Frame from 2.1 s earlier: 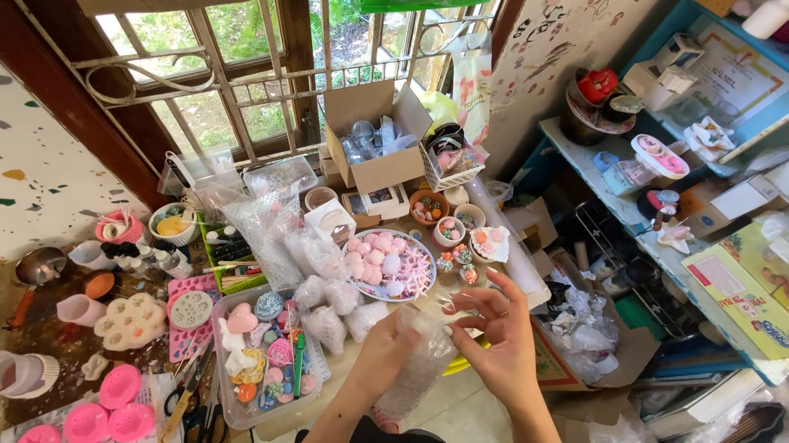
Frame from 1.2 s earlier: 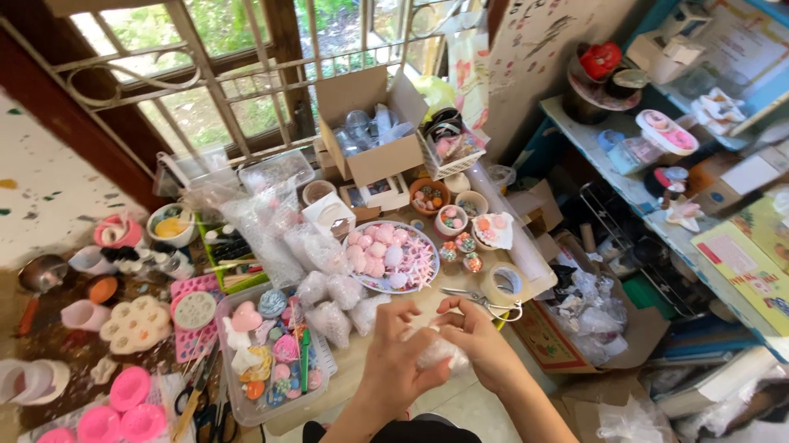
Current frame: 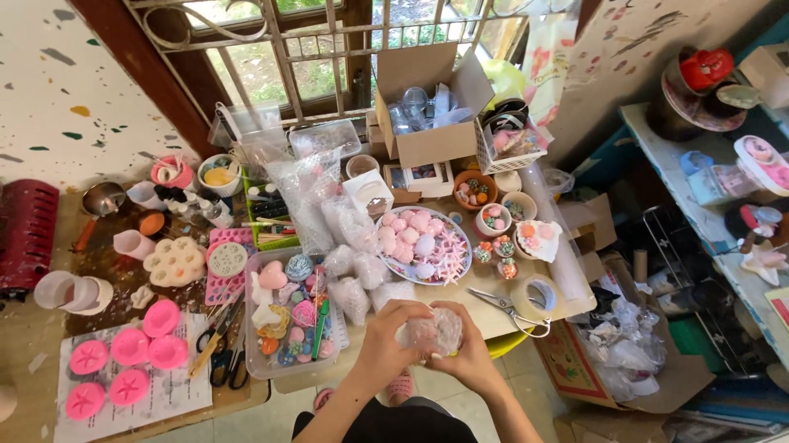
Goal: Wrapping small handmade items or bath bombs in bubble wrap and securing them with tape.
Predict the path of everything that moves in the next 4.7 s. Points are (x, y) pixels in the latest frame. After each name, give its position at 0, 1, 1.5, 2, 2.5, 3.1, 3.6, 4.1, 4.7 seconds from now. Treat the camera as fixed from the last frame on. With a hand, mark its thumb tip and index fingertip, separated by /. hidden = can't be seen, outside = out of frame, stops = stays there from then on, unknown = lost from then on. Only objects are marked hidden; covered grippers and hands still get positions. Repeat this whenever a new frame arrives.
bubble-wrapped bundle: (432, 333) (380, 314) (322, 338) (300, 348) (304, 345) (301, 339) (359, 355) (398, 369) (422, 383)
left hand: (433, 341)/(427, 312) (361, 295)/(361, 291) (298, 307)/(302, 307) (275, 318)/(279, 320) (279, 319)/(286, 319) (278, 314)/(282, 314) (347, 333)/(351, 326) (390, 331)/(391, 334) (413, 405)/(405, 360)
right hand: (423, 361)/(434, 308) (426, 292)/(412, 292) (366, 355)/(361, 346) (360, 352)/(353, 347) (359, 346)/(353, 344) (358, 380)/(350, 372) (369, 391)/(362, 349) (393, 360)/(400, 288) (443, 318)/(452, 278)

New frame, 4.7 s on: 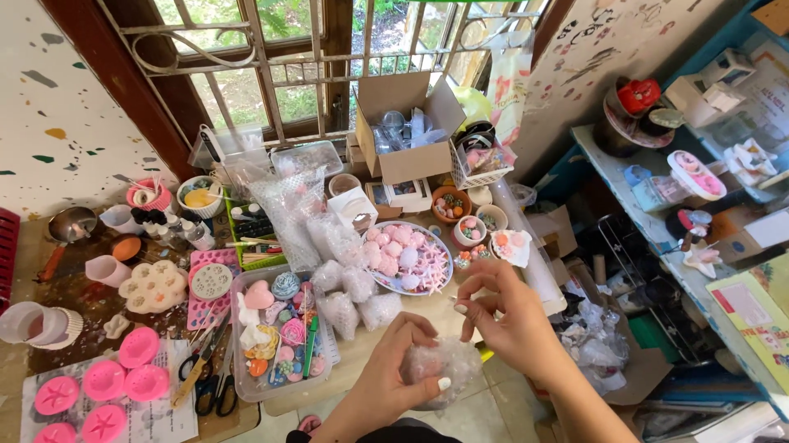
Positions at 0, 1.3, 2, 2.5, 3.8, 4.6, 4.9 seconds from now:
bubble-wrapped bundle: (441, 372) (411, 405) (375, 279) (391, 278) hidden hidden hidden
bubble wrap sheet: (287, 213) (287, 213) (287, 213) (287, 213) (278, 205) (370, 241) (421, 251)
small clear plastic cup: hidden hidden hidden hidden hidden (413, 137) (460, 153)
left hand: (441, 386)/(428, 349) (415, 393)/(392, 369) (272, 394)/(249, 388) (287, 383)/(264, 378) (258, 420)/(238, 424) (281, 238)/(185, 181) (380, 179)/(369, 158)
right hand: (461, 308)/(467, 272) (425, 392)/(411, 382) (376, 291)/(393, 264) (434, 290)/(432, 273) (276, 254)/(279, 232) (406, 161)/(403, 114) (469, 171)/(456, 123)

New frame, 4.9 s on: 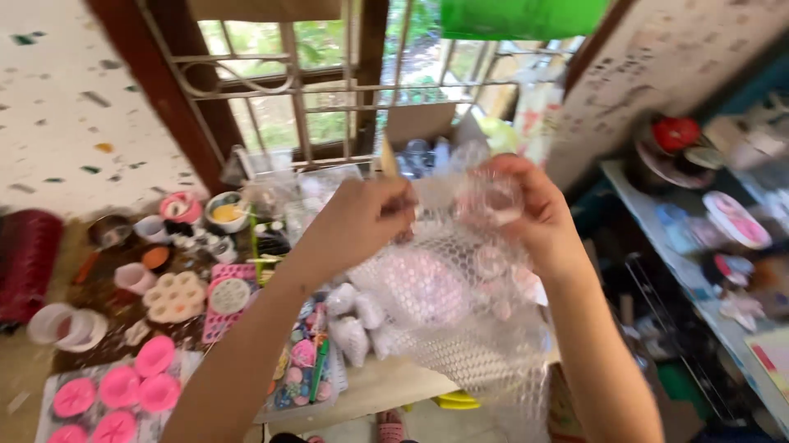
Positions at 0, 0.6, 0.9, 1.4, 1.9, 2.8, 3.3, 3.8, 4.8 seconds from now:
bubble wrap sheet: (450, 289) (424, 287) (413, 291) (421, 315) (443, 283) (409, 278) (417, 275) (435, 301) (436, 328)
small potted cactus candle: hidden hidden hidden hidden hidden (513, 309) (513, 314) (450, 317) (434, 323)
small clear plastic cup: (494, 199) (382, 227) (338, 238) (340, 240) (341, 242) hidden hidden (411, 308) (407, 315)
left hand: (416, 218)/(407, 198) (390, 212)/(388, 217) (344, 267)/(354, 220) (323, 250)/(326, 249) (351, 262)/(350, 220) (392, 297)/(394, 266) (400, 292)/(398, 257) (421, 328)/(423, 286) (418, 337)/(418, 297)
right hand: (502, 217)/(491, 170) (502, 321)/(478, 293) (496, 330)/(486, 307) (553, 321)/(536, 318) (544, 284)/(568, 243) (503, 319)/(524, 309) (497, 318)/(514, 312) (453, 345)/(447, 291) (435, 349)/(433, 302)

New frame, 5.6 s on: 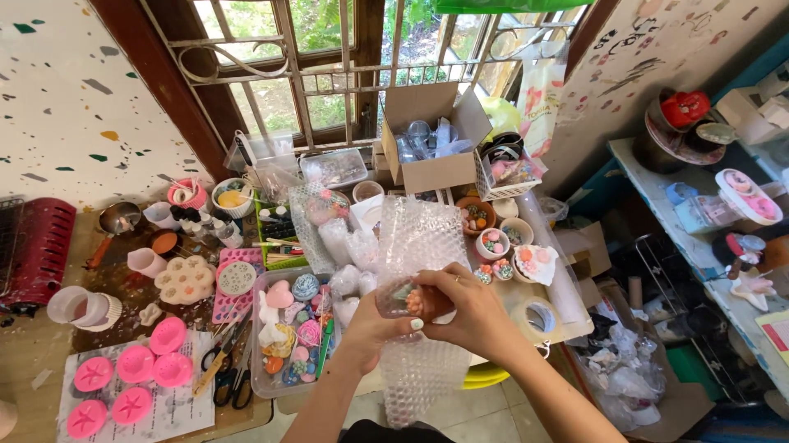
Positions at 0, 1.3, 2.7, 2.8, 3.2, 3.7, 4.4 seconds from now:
bubble wrap sheet: (422, 302) (435, 305) (420, 302) (420, 302) (422, 285) (423, 305) (414, 332)
small potted cactus candle: (425, 302) (430, 322) (431, 315) (432, 313) (418, 312) (425, 331) (423, 305)
small clear plastic cup: (396, 299) (400, 313) (398, 308) (399, 307) (390, 307) (397, 321) hidden
left hand: (417, 326)/(415, 284) (419, 349)/(427, 304) (391, 300)/(412, 287) (388, 301)/(411, 287) (420, 340)/(415, 294) (419, 354)/(423, 310) (406, 319)/(408, 292)
right hand: (426, 327)/(420, 278) (460, 239)/(449, 185) (432, 337)/(428, 284) (432, 337)/(426, 284) (425, 340)/(421, 284) (447, 272)/(443, 265) (425, 333)/(417, 320)

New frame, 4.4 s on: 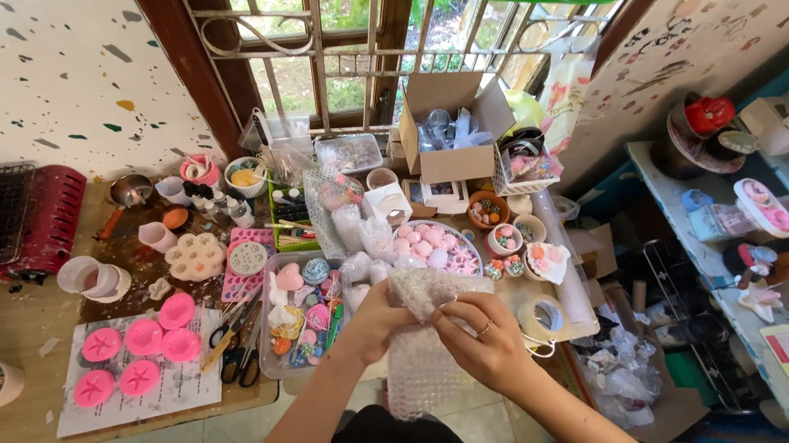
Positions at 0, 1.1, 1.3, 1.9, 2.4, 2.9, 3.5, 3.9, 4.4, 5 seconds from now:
bubble wrap sheet: (432, 326) (426, 329) (433, 335) (441, 338) (439, 341) (427, 342) (454, 337) (451, 331) (445, 331) (462, 318)
small potted cactus candle: (441, 299) (460, 313) (470, 309) (471, 322) (461, 325) (430, 318) (468, 332) (461, 329) (453, 330) (466, 319)
left hand: (423, 312)/(424, 285) (412, 311)/(415, 271) (431, 320)/(410, 283) (434, 349)/(436, 291) (430, 352)/(424, 284) (431, 351)/(435, 303) (447, 362)/(442, 301) (439, 357)/(426, 289) (432, 352)/(433, 303) (437, 358)/(414, 277)
right hand: (444, 328)/(438, 315) (450, 343)/(450, 291) (458, 335)/(466, 289) (463, 348)/(465, 298) (462, 354)/(469, 311) (466, 351)/(447, 335) (511, 340)/(478, 304) (461, 359)/(471, 321) (466, 366)/(462, 344) (492, 324)/(483, 307)

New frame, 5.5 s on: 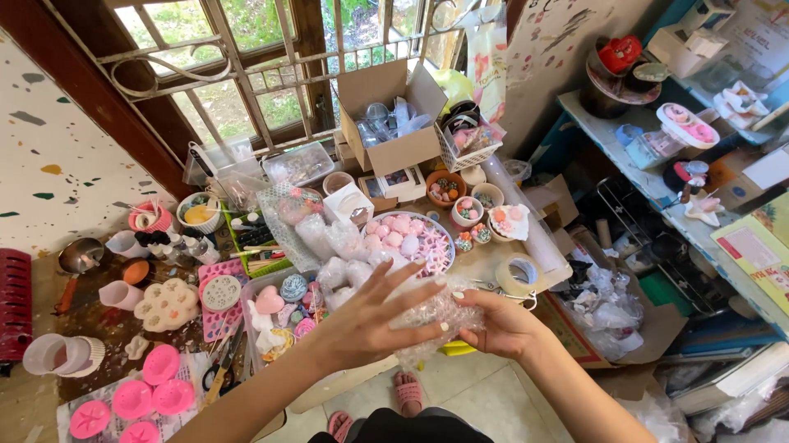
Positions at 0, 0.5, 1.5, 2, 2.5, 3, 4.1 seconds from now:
bubble wrap sheet: (434, 315) (425, 302) (365, 302) (370, 301) (425, 330) (446, 339) (458, 373)
small potted cactus candle: (439, 315) (433, 302) (371, 302) (376, 301) (430, 332) (451, 341) (463, 375)
left hand: (411, 338)/(444, 329) (416, 324)/(419, 309) (341, 304)/(342, 297) (349, 293)/(351, 286) (414, 311)/(416, 312) (428, 307)/(436, 301) (448, 388)/(429, 343)
right hand: (462, 296)/(450, 293) (450, 282)/(430, 290) (420, 382)/(419, 383) (418, 369)/(421, 366) (458, 348)/(483, 327) (449, 317)/(467, 297) (454, 334)/(462, 318)

